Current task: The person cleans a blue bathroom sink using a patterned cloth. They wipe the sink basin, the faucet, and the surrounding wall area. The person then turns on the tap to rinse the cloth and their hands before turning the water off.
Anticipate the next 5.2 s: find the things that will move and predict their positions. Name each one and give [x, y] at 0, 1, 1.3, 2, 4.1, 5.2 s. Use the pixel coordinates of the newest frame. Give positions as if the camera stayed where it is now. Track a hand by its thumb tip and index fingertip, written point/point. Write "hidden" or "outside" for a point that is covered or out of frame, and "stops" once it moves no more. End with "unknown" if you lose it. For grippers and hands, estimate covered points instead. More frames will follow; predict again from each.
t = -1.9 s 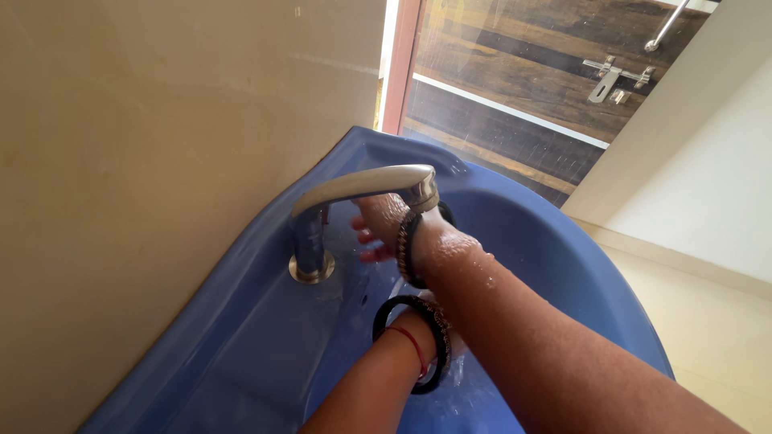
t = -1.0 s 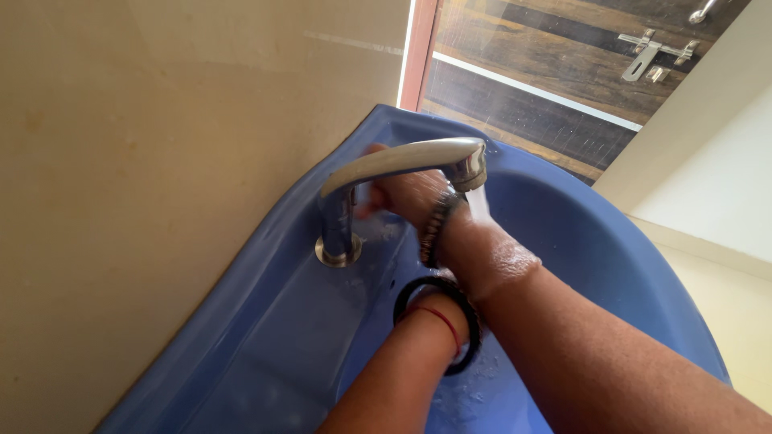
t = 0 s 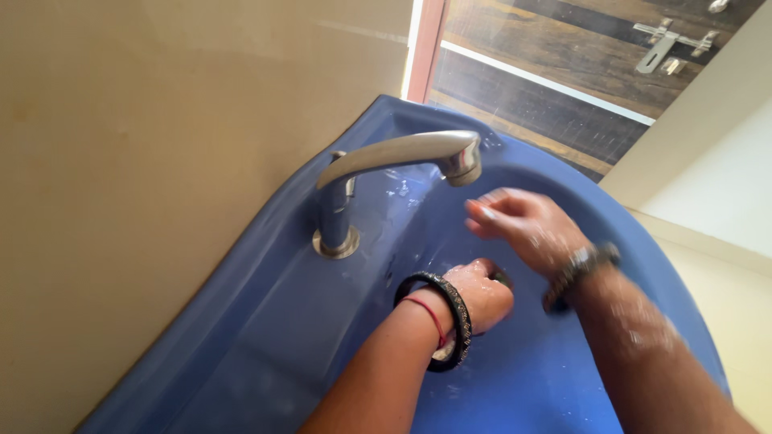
green and purple patterned cloth: [498, 278] [463, 243] [461, 231] hidden [450, 234] [439, 299]
left hand: [501, 298]/[501, 283] [433, 214]/[456, 215] [439, 197]/[465, 213] [470, 201]/[460, 228] [426, 169]/[421, 156] [452, 211]/[421, 173]
right hand: [474, 208]/[470, 213] [451, 269]/[462, 208] [483, 214]/[484, 236] [463, 236]/[456, 270] [439, 266]/[445, 234] [392, 332]/[405, 295]

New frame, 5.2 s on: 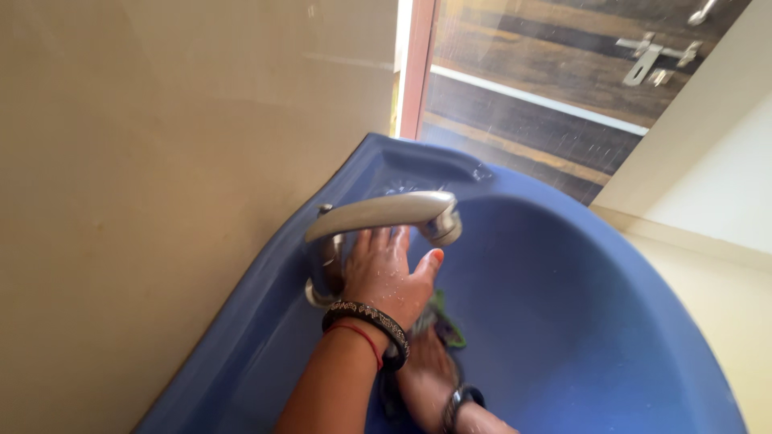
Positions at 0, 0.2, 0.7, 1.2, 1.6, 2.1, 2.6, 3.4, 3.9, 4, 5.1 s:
green and purple patterned cloth: [432, 328] [410, 360] [504, 246] outside [472, 303] outside [561, 312] [472, 278] [424, 260] [415, 279] [446, 221]
left hand: [436, 249]/[405, 213] [425, 258]/[392, 232] [430, 283]/[406, 226] [430, 286]/[409, 228] [433, 290]/[410, 231] [444, 292]/[421, 223] [447, 293]/[415, 222] [428, 276]/[409, 225] [433, 271]/[409, 223] [432, 271]/[409, 223] [411, 284]/[400, 217]
right hand: [387, 365]/[398, 325] [393, 417]/[398, 376] [503, 311]/[497, 237] outside/[426, 399] [478, 344]/[479, 277] outside [567, 303]/[572, 297] outside [416, 286]/[426, 258] [403, 314]/[405, 287] [433, 255]/[424, 219]

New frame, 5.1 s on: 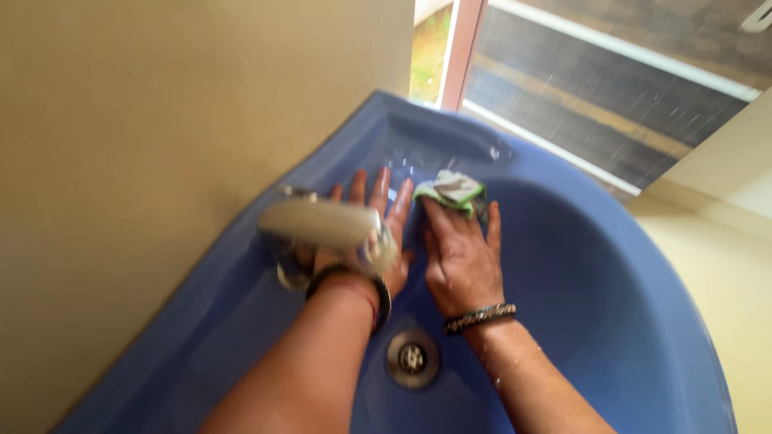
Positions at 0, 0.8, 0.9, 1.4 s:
green and purple patterned cloth: [451, 195] [578, 176] [606, 218] [565, 189]
right hand: [430, 230]/[427, 190] [526, 208]/[581, 167] [555, 256]/[615, 199] [538, 269]/[586, 170]

